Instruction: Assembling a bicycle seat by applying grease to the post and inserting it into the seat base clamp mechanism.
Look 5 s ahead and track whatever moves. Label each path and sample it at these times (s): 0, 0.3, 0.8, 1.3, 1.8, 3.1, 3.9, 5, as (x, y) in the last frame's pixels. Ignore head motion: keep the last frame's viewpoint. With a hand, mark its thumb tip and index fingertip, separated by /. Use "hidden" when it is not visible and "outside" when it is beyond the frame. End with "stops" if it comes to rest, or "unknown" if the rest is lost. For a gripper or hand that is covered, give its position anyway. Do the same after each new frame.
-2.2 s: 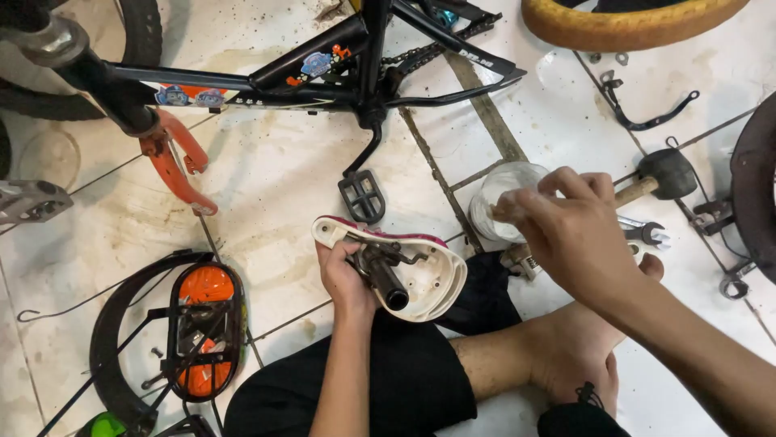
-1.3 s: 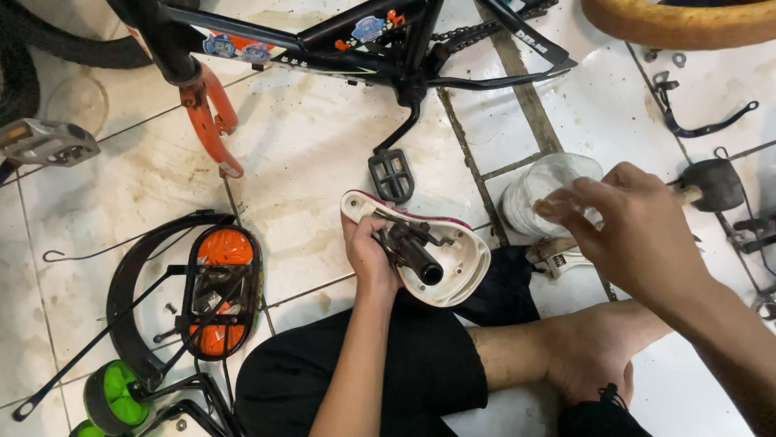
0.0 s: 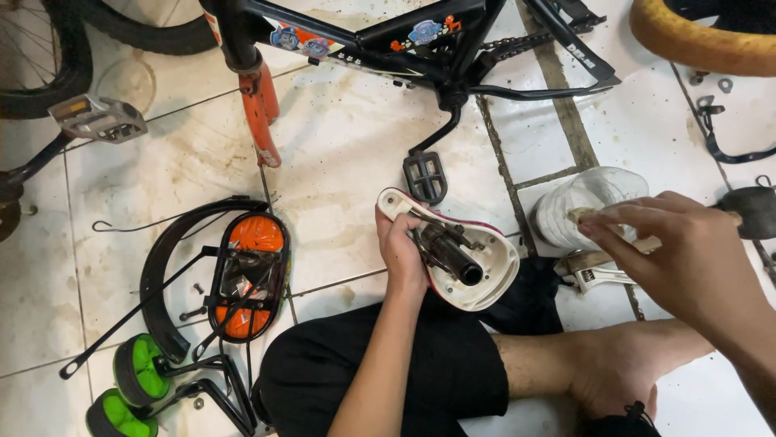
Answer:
pink and white bicycle seat with black post: (453, 250) (456, 252) (461, 260) (459, 261) (470, 254) (477, 262) (478, 263) (488, 260)
small yellowish sponge piece: (582, 216) (589, 216) (513, 268) (482, 241) (496, 235) (502, 250) hidden hidden
left hand: (411, 227)/(403, 192) (413, 228)/(405, 191) (424, 227)/(421, 196) (432, 225)/(414, 201) (451, 207)/(412, 187) (496, 235)/(464, 217) (500, 244)/(465, 219) (513, 253)/(471, 214)
right hand: (596, 235)/(595, 220) (606, 237)/(612, 212) (522, 285)/(518, 266) (494, 246)/(486, 245) (504, 248)/(495, 239) (517, 263)/(509, 253) (489, 294)/(496, 291) (493, 295)/(492, 282)

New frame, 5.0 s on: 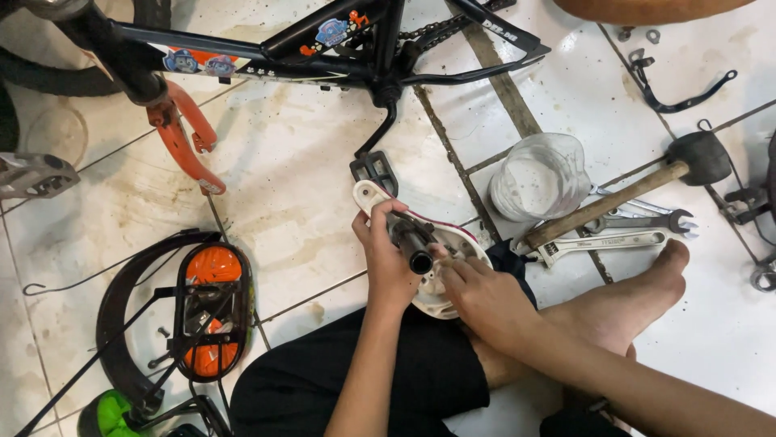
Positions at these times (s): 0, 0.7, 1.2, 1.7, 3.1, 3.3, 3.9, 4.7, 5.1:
small yellowish sponge piece: hidden hidden hidden hidden hidden (419, 288) (440, 273) (464, 256) (485, 241)
left hand: (450, 241)/(405, 209) (452, 238)/(403, 207) (453, 230)/(400, 207) (445, 223)/(408, 211) (435, 260)/(407, 205) (438, 252)/(406, 203) (445, 241)/(412, 205) (405, 221)/(382, 237) (424, 233)/(383, 221)
right hand: (446, 284)/(443, 271) (452, 278)/(459, 275) (460, 284)/(468, 279) (442, 282)/(448, 284) (421, 284)/(417, 293) (424, 296)/(419, 294) (422, 297)/(415, 297) (474, 267)/(466, 253) (490, 247)/(487, 237)

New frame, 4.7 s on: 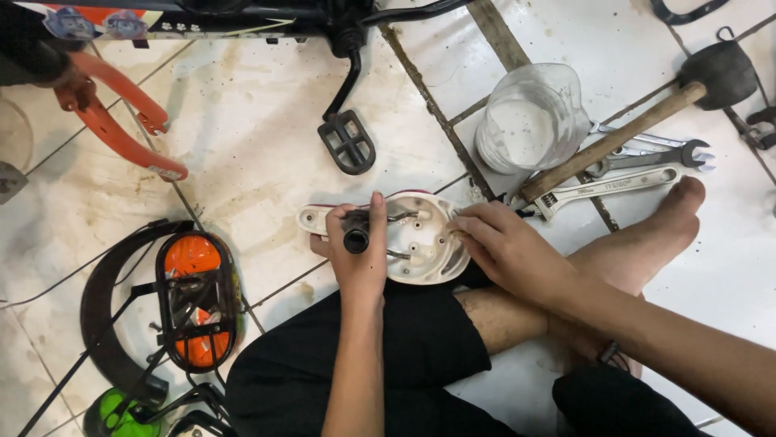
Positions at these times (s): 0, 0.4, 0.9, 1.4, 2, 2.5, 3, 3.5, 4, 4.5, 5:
pink and white bicycle seat with black post: (398, 235) (416, 228) (430, 233) (420, 220) (412, 222) (414, 225) (418, 227) (419, 226) (416, 226) stops
small yellowish sponge piece: (453, 227) (477, 207) (481, 207) (474, 201) (475, 220) (465, 245) (492, 201) (488, 209) (481, 211) (483, 239) (483, 220)
left hand: (379, 193)/(359, 209) (402, 204)/(356, 193) (415, 204)/(409, 213) (397, 177)/(392, 205) (393, 176)/(389, 203) (394, 178)/(392, 208) (397, 179)/(394, 207) (397, 180)/(394, 208) (393, 179)/(391, 209) (377, 181)/(382, 209) (381, 181)/(379, 212)
right hand: (465, 239)/(455, 224) (484, 214)/(480, 202) (485, 217)/(486, 219) (482, 215)/(478, 210) (475, 230)/(487, 230) (465, 250)/(468, 246) (489, 214)/(489, 189) (495, 216)/(496, 212) (490, 216)/(495, 218) (490, 248)/(500, 250) (485, 222)/(502, 228)

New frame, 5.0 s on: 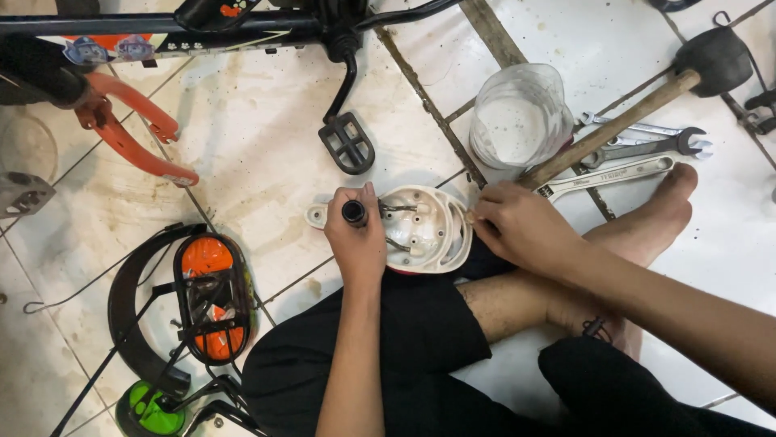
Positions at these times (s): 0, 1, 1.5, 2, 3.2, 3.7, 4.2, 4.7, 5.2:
pink and white bicycle seat with black post: (398, 227) (398, 225) (398, 227) (402, 226) (401, 226) (401, 226) (404, 223) (408, 218) (411, 218)
small yellowish sponge piece: (470, 217) (500, 120) hidden hidden (506, 121) (516, 124) (515, 124) (525, 125) (505, 134)
left hand: (367, 186)/(367, 215) (375, 188)/(372, 208) (373, 180)/(369, 212) (377, 180)/(373, 211) (381, 188)/(377, 206) (382, 186)/(377, 204) (390, 199)/(380, 206) (395, 200)/(381, 213) (397, 205)/(384, 216)
right hand: (473, 220)/(489, 224) (586, 127)/(525, 118) (542, 121)/(543, 132) (546, 152)/(554, 144) (550, 149)/(519, 135) (552, 117)/(526, 128) (555, 133)/(530, 135) (554, 133)/(541, 128) (517, 150)/(504, 131)

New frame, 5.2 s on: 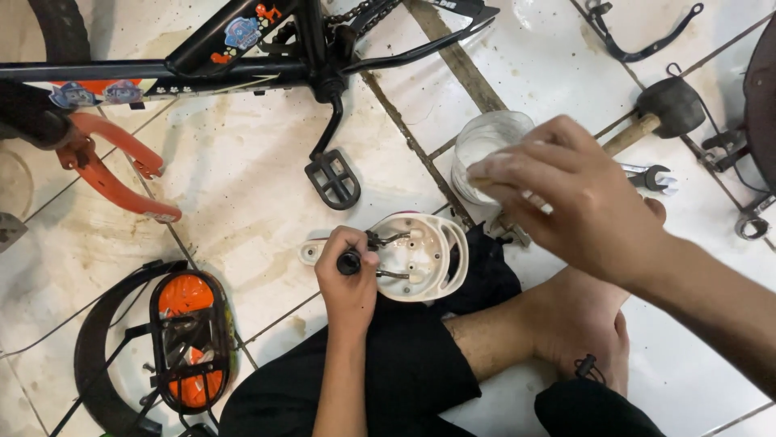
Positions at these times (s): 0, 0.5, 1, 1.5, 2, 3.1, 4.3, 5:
small yellowish sponge piece: (480, 180) (415, 273) (418, 272) (420, 267) (421, 263) hidden (405, 259) hidden
right hand: (491, 194)/(479, 177) (430, 276)/(425, 274) (426, 268)/(436, 268) (400, 262)/(419, 268) (435, 256)/(442, 264) (408, 284)/(413, 290) (423, 253)/(424, 258) (440, 246)/(445, 255)

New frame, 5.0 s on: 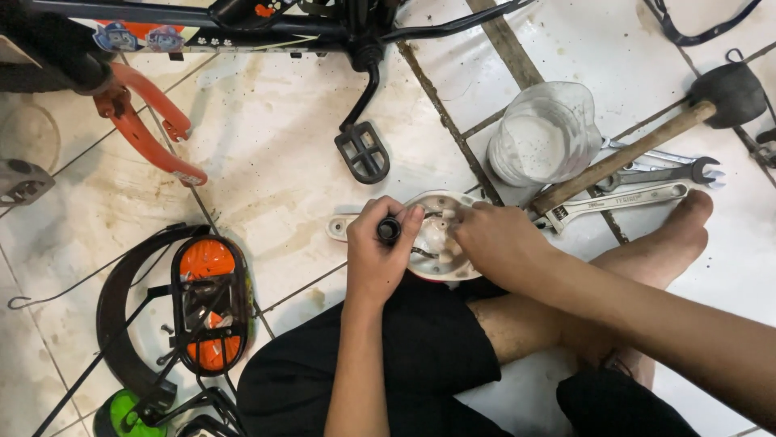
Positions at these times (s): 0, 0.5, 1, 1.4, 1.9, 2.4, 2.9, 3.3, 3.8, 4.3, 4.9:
pink and white bicycle seat with black post: (421, 234) (424, 235) (422, 235) (420, 233) (416, 234) (419, 233) (426, 237) (441, 244) (403, 255) (390, 247) (377, 241)
left hand: (422, 205)/(405, 231) (425, 205)/(403, 214) (423, 202)/(403, 212) (436, 222)/(403, 206) (389, 266)/(348, 211) (352, 229)/(349, 211) (332, 210)/(366, 206) (407, 284)/(403, 203) (343, 277)/(373, 210) (321, 266)/(358, 209) (330, 240)/(316, 210)
right hand: (471, 228)/(476, 237) (469, 235)/(465, 238) (458, 235)/(459, 235) (445, 244)/(449, 239) (429, 246)/(432, 247) (437, 243)/(436, 233) (458, 246)/(462, 241) (479, 249)/(485, 271) (449, 251)/(468, 263) (451, 259)/(456, 251) (437, 275)/(443, 270)

